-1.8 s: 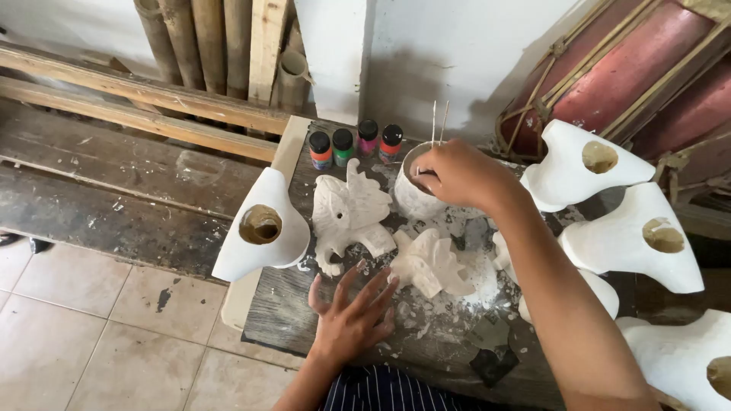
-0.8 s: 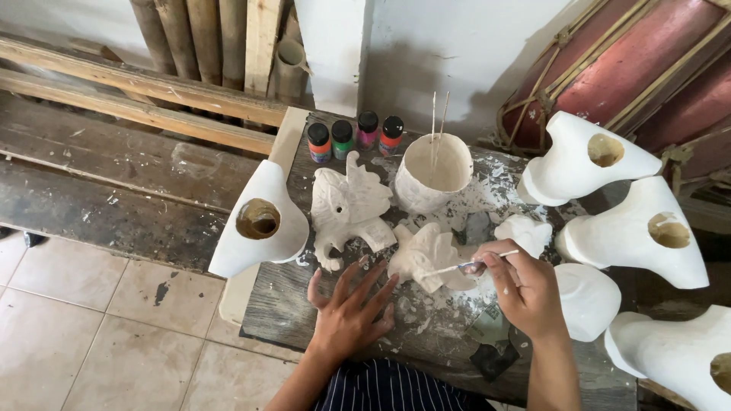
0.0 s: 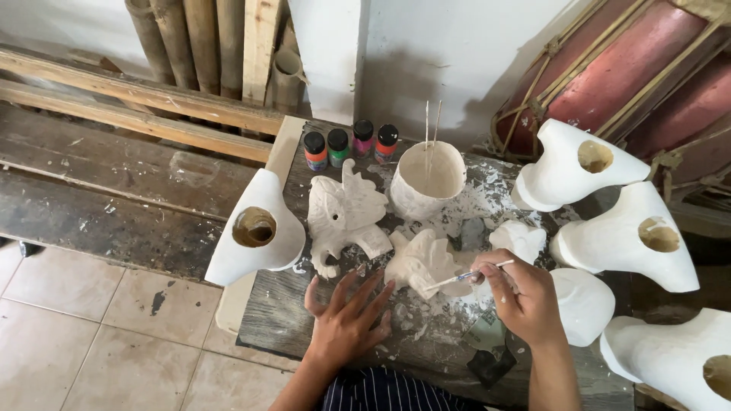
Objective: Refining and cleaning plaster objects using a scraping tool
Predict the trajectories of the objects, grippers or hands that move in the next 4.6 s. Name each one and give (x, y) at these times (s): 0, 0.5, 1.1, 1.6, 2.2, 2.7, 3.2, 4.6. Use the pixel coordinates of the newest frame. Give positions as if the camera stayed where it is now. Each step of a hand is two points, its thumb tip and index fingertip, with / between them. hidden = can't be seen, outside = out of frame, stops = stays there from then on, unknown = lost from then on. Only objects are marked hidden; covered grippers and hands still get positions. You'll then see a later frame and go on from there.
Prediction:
thin white brush tool: (468, 275) (468, 277) (459, 257) (468, 264) (506, 184) (430, 174) (521, 208) (454, 238)
left hand: (388, 308)/(393, 283) (388, 309)/(393, 283) (387, 312)/(397, 280) (390, 310)/(396, 279) (388, 318)/(395, 282) stops
right hand: (487, 268)/(477, 269) (484, 269)/(477, 274) (480, 255)/(465, 252) (489, 254)/(475, 255) (536, 184)/(524, 180) (429, 177)/(417, 175) (568, 199)/(544, 208) (471, 230)/(461, 233)

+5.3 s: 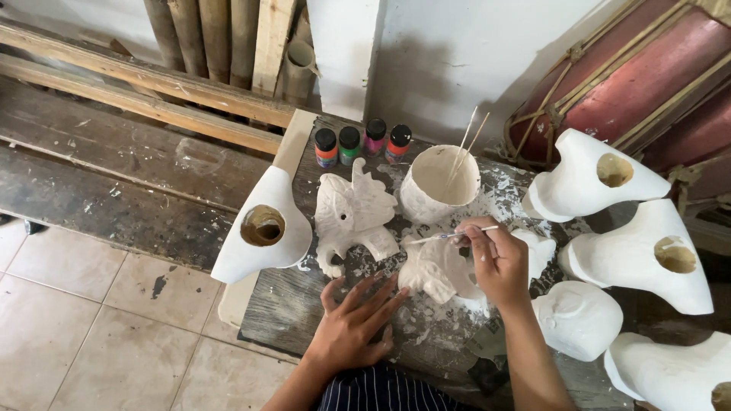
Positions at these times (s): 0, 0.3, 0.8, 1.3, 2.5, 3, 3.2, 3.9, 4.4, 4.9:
thin white brush tool: (453, 235) (460, 240) (457, 238) (445, 258) (472, 241) (476, 251) (478, 256) (475, 269) (476, 272) (483, 272)
right hand: (473, 233)/(462, 228) (478, 231)/(466, 235) (472, 230)/(461, 235) (453, 254)/(449, 254) (488, 235)/(478, 238) (499, 244)/(485, 247) (500, 251)/(488, 251) (496, 268)/(486, 264) (494, 268)/(490, 263) (499, 267)/(494, 265)

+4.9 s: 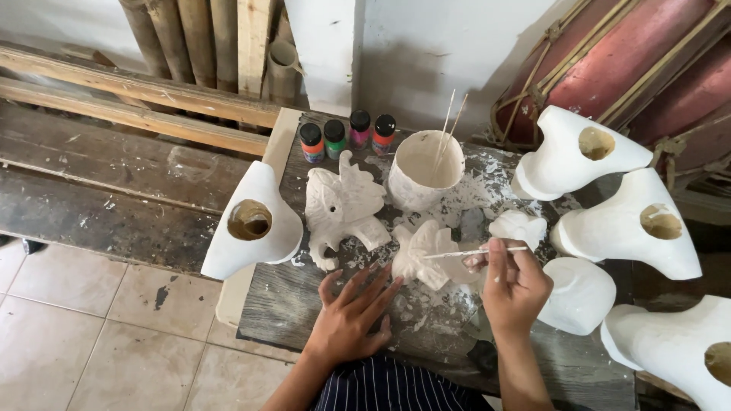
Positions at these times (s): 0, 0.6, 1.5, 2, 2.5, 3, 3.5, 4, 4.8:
thin white brush tool: (474, 252) (474, 252) (474, 270) (461, 280) (461, 279) (443, 272) (484, 290) (493, 303) (497, 298)
right hand: (490, 246)/(485, 245) (497, 244)/(489, 246) (492, 269)/(485, 266) (477, 282)/(470, 277) (477, 276)/(470, 275) (458, 269)/(454, 269) (505, 288)/(496, 284) (509, 305)/(500, 299) (513, 299)/(501, 297)

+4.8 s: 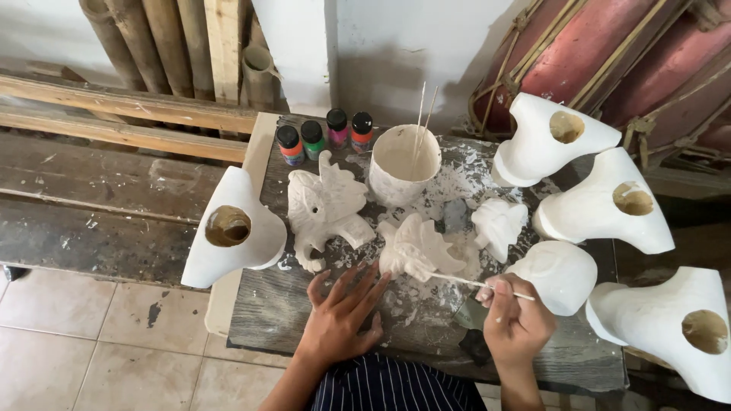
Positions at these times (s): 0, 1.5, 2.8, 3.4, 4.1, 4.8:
thin white brush tool: (482, 285) (498, 274) (544, 250) (405, 157) (528, 258) (528, 272)
right hand: (497, 285)/(486, 284) (524, 266)/(509, 275) (572, 250)/(558, 248) (398, 166)/(420, 175) (561, 261)/(552, 257) (559, 274)/(548, 274)

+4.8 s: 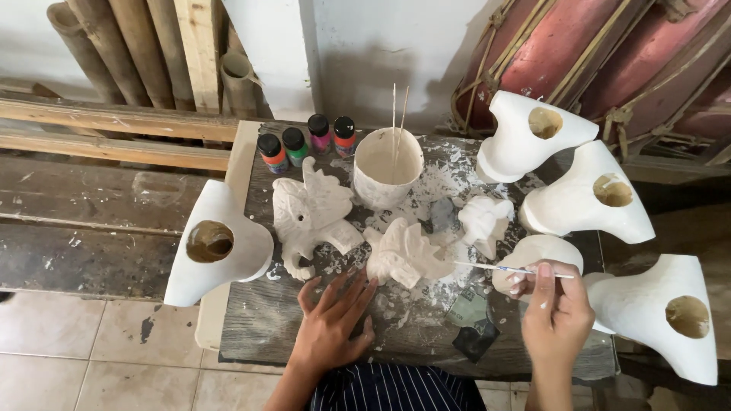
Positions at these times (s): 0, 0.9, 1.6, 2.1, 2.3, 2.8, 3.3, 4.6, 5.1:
thin white brush tool: (514, 269) (511, 276) (469, 253) (464, 255) (468, 251) (469, 243) (465, 245) (439, 168) hidden
right hand: (544, 269)/(534, 271) (541, 272)/(527, 275) (494, 254)/(485, 249) (488, 253)/(480, 252) (493, 248)/(483, 249) (493, 243)/(487, 239) (487, 244)/(480, 238) (463, 167)/(456, 163) (427, 301)/(457, 224)

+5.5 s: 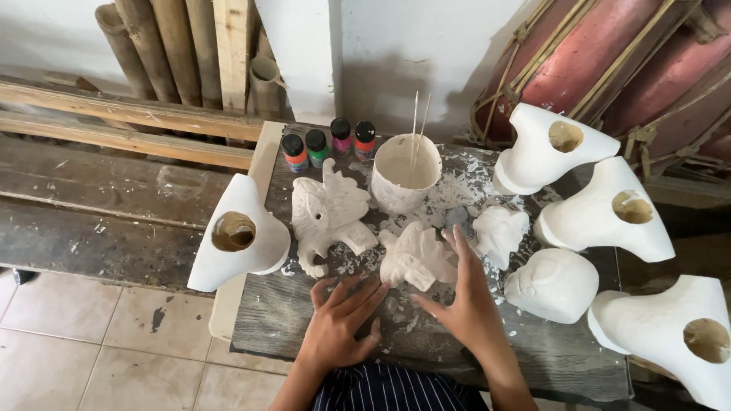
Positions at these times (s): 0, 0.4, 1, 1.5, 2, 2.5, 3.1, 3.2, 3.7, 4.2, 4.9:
small carved plaster head with crest: (418, 257) (416, 254) (421, 261) (477, 327) (517, 279) (473, 198) (456, 174) (456, 175) (458, 189) stops
small white plaster head piece: (500, 234) (500, 234) (500, 234) (500, 234) (500, 234) (500, 234) (500, 234) (500, 234) (494, 222) (502, 233) (440, 262)
gray sandpaper scrap: (456, 218) (456, 218) (456, 218) (456, 218) (453, 218) (436, 245) (419, 266) (418, 264) (410, 266) (407, 262) hidden
left hand: (377, 319)/(387, 285) (378, 319)/(388, 284) (378, 322)/(391, 291) (412, 298)/(430, 270) (461, 265)/(462, 224) (448, 292)/(440, 251) (432, 316)/(424, 272) (431, 316)/(422, 273) (423, 314)/(409, 264) (419, 317)/(418, 269) (437, 267)/(431, 240)
right hand: (412, 298)/(459, 228) (414, 299)/(436, 214) (421, 310)/(449, 222) (471, 380)/(525, 284) (496, 326)/(586, 270) (449, 231)/(519, 171) (428, 198)/(484, 150) (425, 200)/(480, 153) (470, 241)/(502, 200) (482, 254)/(499, 211) (466, 300)/(490, 247)

